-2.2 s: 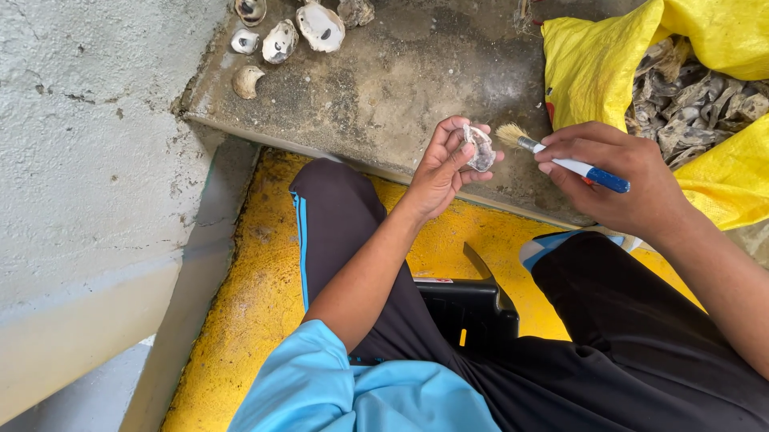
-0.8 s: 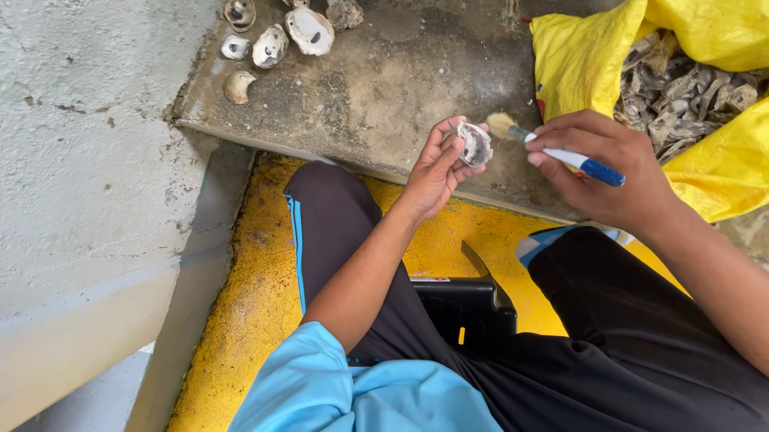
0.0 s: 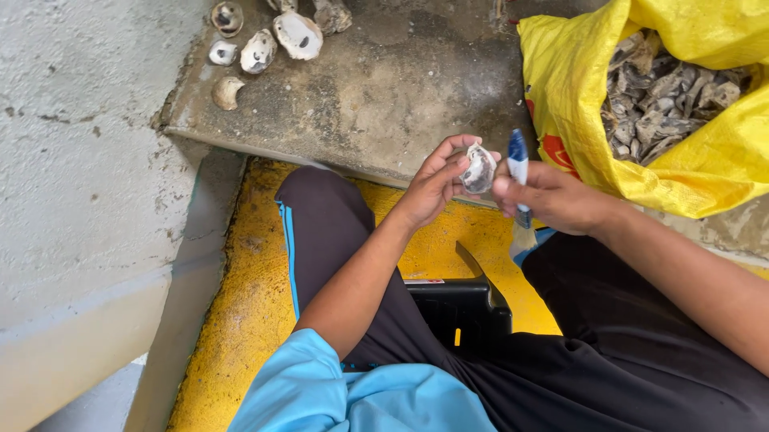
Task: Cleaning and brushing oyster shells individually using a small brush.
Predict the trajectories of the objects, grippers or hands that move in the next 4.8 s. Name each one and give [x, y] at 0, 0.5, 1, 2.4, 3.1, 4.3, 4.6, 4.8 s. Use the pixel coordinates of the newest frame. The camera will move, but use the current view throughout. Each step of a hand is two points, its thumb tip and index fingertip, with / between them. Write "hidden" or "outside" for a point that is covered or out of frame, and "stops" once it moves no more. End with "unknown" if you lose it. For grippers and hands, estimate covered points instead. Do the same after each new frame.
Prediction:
small white and gray oyster shell: [478, 169] [486, 176] [479, 161] [478, 154] [473, 154] [459, 145] stops
blue and white paintbrush: [520, 194] [539, 188] [565, 155] [530, 166] [532, 165] [546, 170] [565, 143] [544, 163]
left hand: [463, 158]/[477, 138] [471, 169]/[482, 146] [465, 164]/[465, 138] [468, 164]/[457, 141] [474, 174]/[462, 139] [438, 138]/[456, 146] [442, 139]/[463, 145] [441, 139]/[465, 143]
right hand: [504, 178]/[502, 196] [514, 174]/[537, 198] [535, 150]/[536, 174] [508, 181]/[500, 143] [505, 167]/[501, 164] [515, 179]/[512, 163] [529, 148]/[529, 142] [523, 168]/[518, 161]

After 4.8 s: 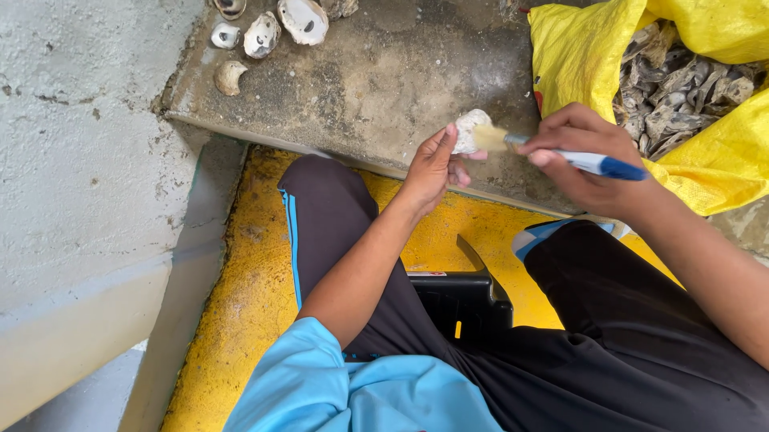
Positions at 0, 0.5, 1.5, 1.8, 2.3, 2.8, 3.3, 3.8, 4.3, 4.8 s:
small white and gray oyster shell: [471, 131] [473, 136] [473, 134] [490, 142] [492, 150] [497, 148] [496, 148] [494, 152] [489, 150] [489, 139]
blue and white paintbrush: [556, 155] [567, 151] [569, 166] [582, 175] [632, 195] [577, 156] [556, 155] [541, 160] [567, 149] [558, 166]
left hand: [449, 128]/[473, 133] [453, 131]/[473, 141] [456, 131]/[469, 143] [472, 140]/[479, 152] [474, 149]/[480, 151] [475, 145]/[489, 147] [485, 163]/[486, 153] [500, 173]/[478, 172] [497, 172]/[474, 172] [486, 162]/[486, 158]
right hand: [535, 159]/[529, 152] [541, 142]/[532, 163] [610, 119]/[584, 172] [574, 182]/[599, 183] [663, 230]/[659, 205] [540, 183]/[572, 197] [540, 159]/[524, 146] [525, 174]/[521, 151] [541, 151]/[549, 128] [529, 184]/[526, 155]

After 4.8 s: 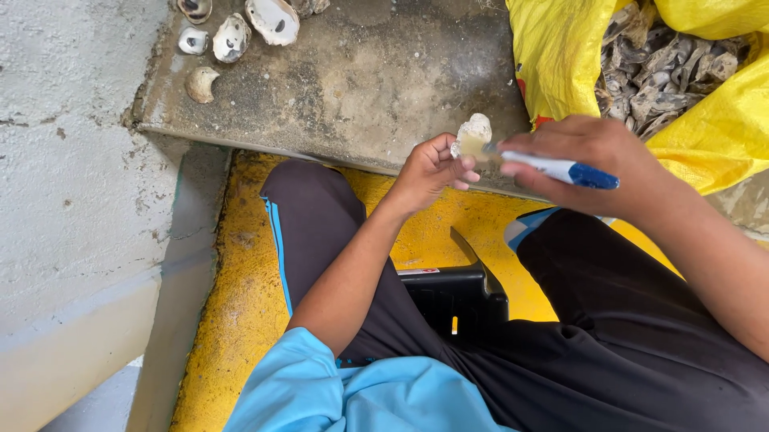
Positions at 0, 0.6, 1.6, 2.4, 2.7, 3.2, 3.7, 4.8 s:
small white and gray oyster shell: [473, 134] [469, 133] [467, 137] [444, 133] [453, 138] [453, 135] [451, 131] [466, 135]
blue and white paintbrush: [538, 163] [596, 143] [594, 168] [558, 151] [547, 145] [525, 157] [513, 161] [525, 154]
left hand: [472, 159]/[472, 154] [452, 155]/[477, 148] [472, 159]/[478, 137] [428, 125]/[473, 121] [422, 122]/[469, 148] [429, 122]/[473, 135] [428, 121]/[467, 129] [443, 126]/[483, 139]
right hand: [511, 182]/[506, 153] [570, 138]/[568, 122] [613, 178]/[611, 174] [557, 121]/[542, 164] [534, 147]/[514, 136] [499, 170]/[494, 160] [500, 167]/[489, 153] [511, 172]/[499, 158]

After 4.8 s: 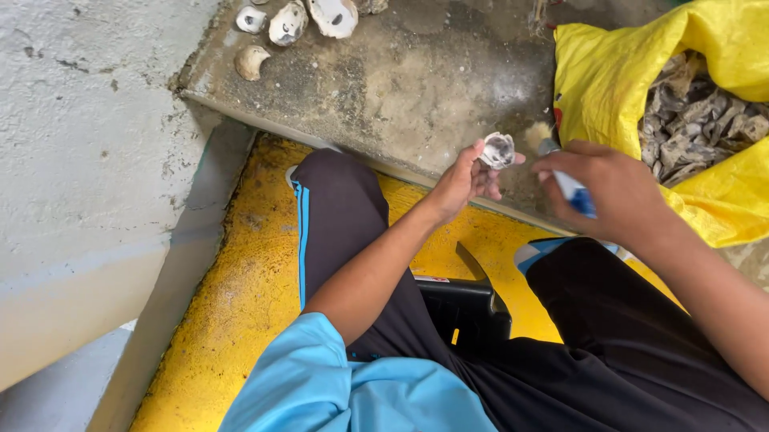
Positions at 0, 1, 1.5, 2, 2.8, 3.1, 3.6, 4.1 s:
small white and gray oyster shell: [497, 150] [501, 155] [504, 159] [510, 166] [503, 165] stops
blue and white paintbrush: [562, 175] [584, 166] [581, 181] [614, 181] [566, 186] [572, 191] [589, 174] [589, 182]
left hand: [477, 138]/[513, 157] [481, 159]/[519, 144] [508, 189]/[518, 128] [508, 193]/[522, 132] [498, 183]/[516, 132] stops
right hand: [545, 190]/[535, 176] [561, 174]/[552, 165] [561, 200]/[548, 189] [588, 175]/[580, 173] [552, 206]/[537, 197] [553, 204]/[541, 196] [562, 189]/[551, 180] [564, 186]/[553, 179]

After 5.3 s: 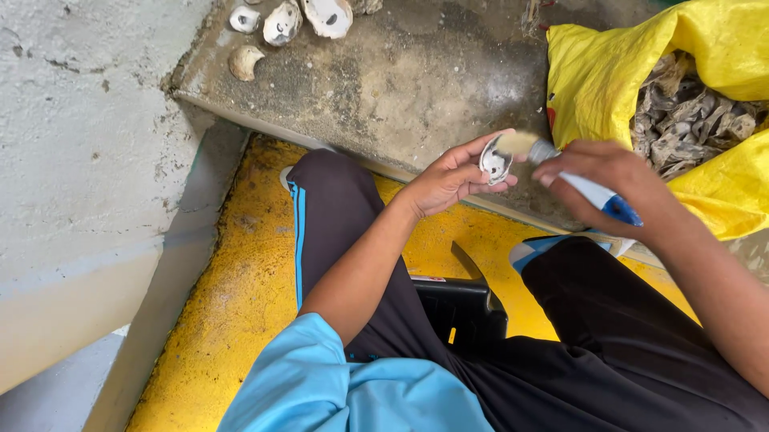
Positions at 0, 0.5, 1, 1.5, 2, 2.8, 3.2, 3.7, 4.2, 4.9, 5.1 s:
blue and white paintbrush: [568, 178] [602, 170] [586, 180] [616, 158] [606, 147] [605, 154] [590, 155] [620, 147] [554, 169] [622, 143] [555, 167]
left hand: [490, 176]/[514, 130] [498, 179]/[522, 138] [488, 162]/[517, 148] [502, 187]/[515, 126] [496, 182]/[511, 125] [496, 182]/[510, 124] [496, 183]/[511, 123] stops
right hand: [548, 196]/[536, 186] [576, 167]/[567, 160] [563, 187]/[555, 181] [576, 168]/[572, 147] [586, 166]/[602, 164] [580, 179]/[574, 164] [578, 182]/[585, 152] [593, 152]/[587, 134] [553, 178]/[549, 162] [591, 159]/[595, 151] [560, 169]/[559, 155]

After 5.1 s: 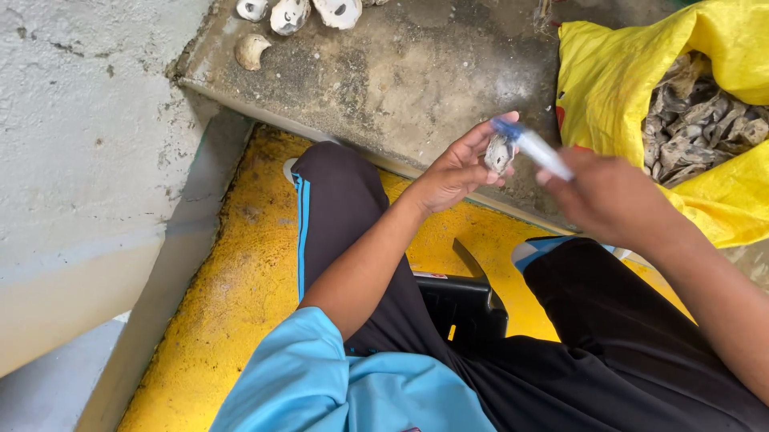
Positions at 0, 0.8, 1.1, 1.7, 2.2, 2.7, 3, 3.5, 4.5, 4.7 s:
small white and gray oyster shell: [500, 151] [494, 146] [483, 152] [488, 153] [495, 165] [501, 164] [504, 155] [511, 158] [504, 151] [508, 153]
blue and white paintbrush: [554, 164] [561, 148] [558, 151] [571, 148] [559, 174] [597, 155] [571, 166] [569, 173] [592, 169] [592, 173]
left hand: [494, 179]/[510, 115] [481, 162]/[508, 116] [471, 135]/[503, 127] [471, 128]/[509, 127] [475, 136]/[516, 143] [480, 139]/[515, 132] [492, 147]/[509, 123] [503, 161]/[509, 125] [511, 171]/[512, 122] [512, 172]/[513, 121]
right hand: [559, 166]/[558, 152] [558, 170]/[557, 158] [555, 171]/[556, 160] [563, 168]/[564, 160] [539, 182]/[538, 168] [573, 157]/[571, 150] [530, 193]/[532, 178] [549, 180]/[553, 167] [571, 176]/[572, 157] [564, 184]/[557, 159]

